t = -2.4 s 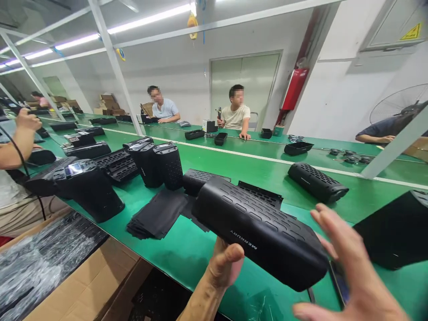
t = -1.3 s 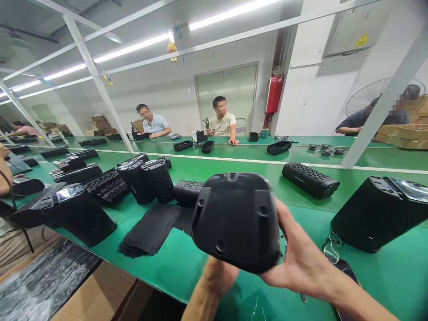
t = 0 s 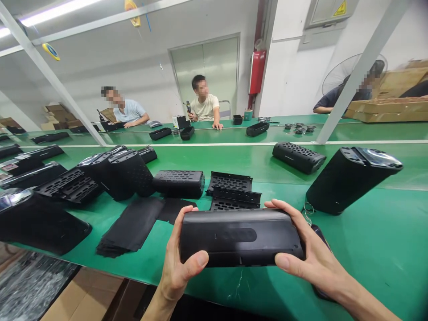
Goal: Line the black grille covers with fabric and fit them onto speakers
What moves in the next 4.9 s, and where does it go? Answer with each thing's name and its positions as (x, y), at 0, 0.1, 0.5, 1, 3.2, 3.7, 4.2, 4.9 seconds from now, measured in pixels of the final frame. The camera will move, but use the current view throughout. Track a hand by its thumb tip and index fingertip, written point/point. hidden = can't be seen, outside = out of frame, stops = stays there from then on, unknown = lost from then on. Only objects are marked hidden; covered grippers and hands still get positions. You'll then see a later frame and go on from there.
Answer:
black speaker with grille cover: (241, 237) (243, 239) (242, 245) (241, 251) (206, 177) (246, 166) (270, 160) (270, 160)
black fabric sheet: hidden hidden hidden hidden (165, 203) (179, 210) (195, 232) (236, 217)
left hand: (204, 249)/(191, 207) (205, 250)/(191, 209) (206, 265)/(197, 210) (201, 264)/(196, 218) unknown
right hand: (276, 251)/(272, 202) (276, 251)/(272, 206) (288, 254)/(283, 207) (286, 265)/(285, 216) (262, 191)/(259, 179) unknown

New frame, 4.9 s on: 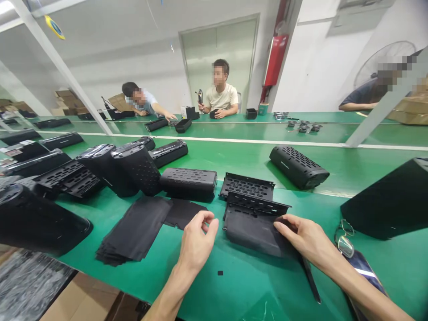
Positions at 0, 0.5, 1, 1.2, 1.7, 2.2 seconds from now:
black slotted grille cover: (257, 223) (256, 222) (263, 268) (267, 278) (275, 284) (275, 282)
black fabric sheet: (257, 232) (255, 232) (260, 270) (263, 278) (271, 284) (272, 283)
left hand: (215, 219)/(215, 219) (232, 223)/(224, 219) (226, 243)/(215, 263) (225, 249)/(217, 270) (230, 259)/(228, 270) (229, 263)/(227, 265)
right hand: (274, 220)/(275, 225) (281, 230)/(288, 225) (293, 251)/(289, 240) (296, 253)/(293, 250) (308, 257)/(302, 254) (307, 256)/(299, 249)

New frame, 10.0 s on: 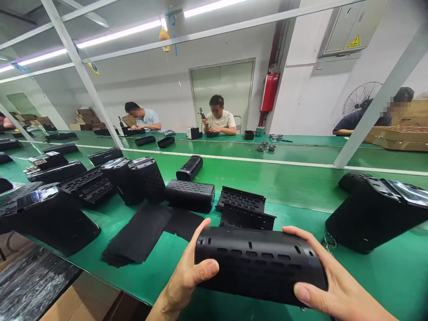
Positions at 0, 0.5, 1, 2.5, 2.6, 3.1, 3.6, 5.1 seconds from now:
black speaker body: (259, 264) (264, 196) (265, 175) (291, 181) stops
black slotted grille cover: (259, 269) (265, 192) (266, 170) (292, 176) stops
black slotted grille cover: (247, 219) (247, 219) (247, 219) (247, 245) (249, 252) (252, 278) (256, 285) (257, 287)
black fabric sheet: (184, 224) (187, 225) (194, 228) (247, 246) (248, 253) (251, 281) (255, 288) (256, 290)
left hand: (214, 255)/(208, 220) (190, 217)/(189, 223) (202, 222)/(202, 233) (224, 226)/(219, 229) (227, 239)/(220, 234) (220, 264)/(218, 249) (218, 266)/(219, 252) (217, 272)/(221, 253)

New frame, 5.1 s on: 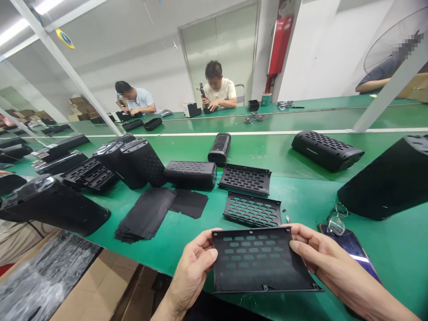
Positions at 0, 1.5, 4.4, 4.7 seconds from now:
black speaker body: (219, 148) (219, 148) (197, 317) (200, 306)
black slotted grille cover: (261, 260) (237, 255) (244, 250) (245, 247)
black fabric sheet: (260, 262) (237, 258) hidden hidden
left hand: (219, 248)/(223, 229) (236, 261)/(235, 232) outside/(234, 240) (235, 314)/(235, 230)
right hand: (288, 238)/(278, 231) (266, 236)/(262, 220) unknown

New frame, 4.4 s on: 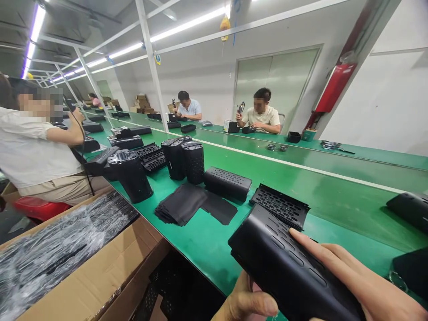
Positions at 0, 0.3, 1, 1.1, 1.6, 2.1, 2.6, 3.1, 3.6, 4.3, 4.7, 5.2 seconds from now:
black speaker body: (291, 272) (287, 271) (283, 233) (291, 226) (317, 240) (290, 221) (290, 237) (301, 241) (296, 248) (290, 246) (294, 239) hidden
black slotted grille cover: (298, 259) (296, 258) (287, 220) (292, 209) (309, 219) (285, 184) (286, 207) (286, 234) (287, 266) (283, 252) (288, 245) hidden
left hand: (281, 317)/(285, 249) (285, 307)/(283, 242) (263, 239)/(263, 211) (261, 232)/(260, 203) (260, 235)/(244, 179) (256, 231)/(278, 220) (259, 244)/(238, 199) (252, 236)/(238, 201) (241, 236)/(234, 209) (245, 234)/(233, 206) (233, 224)/(232, 206) (215, 204)/(215, 208)

